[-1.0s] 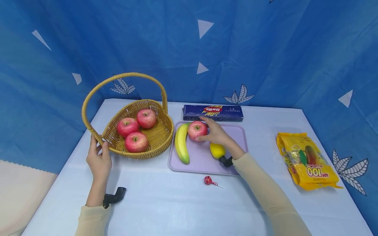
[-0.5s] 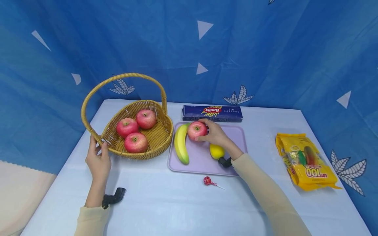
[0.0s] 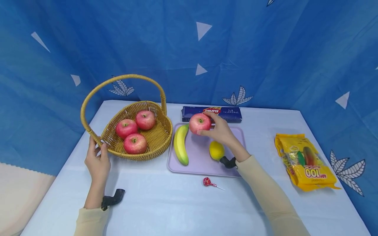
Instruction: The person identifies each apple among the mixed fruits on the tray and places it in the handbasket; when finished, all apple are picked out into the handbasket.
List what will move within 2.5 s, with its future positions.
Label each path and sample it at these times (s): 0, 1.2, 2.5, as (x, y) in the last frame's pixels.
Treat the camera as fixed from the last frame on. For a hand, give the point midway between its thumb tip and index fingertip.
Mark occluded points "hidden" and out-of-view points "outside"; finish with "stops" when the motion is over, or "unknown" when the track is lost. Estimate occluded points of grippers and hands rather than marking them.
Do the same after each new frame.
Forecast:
red apple: (200, 124) (163, 120) (153, 131)
right hand: (200, 122) (161, 118) (151, 130)

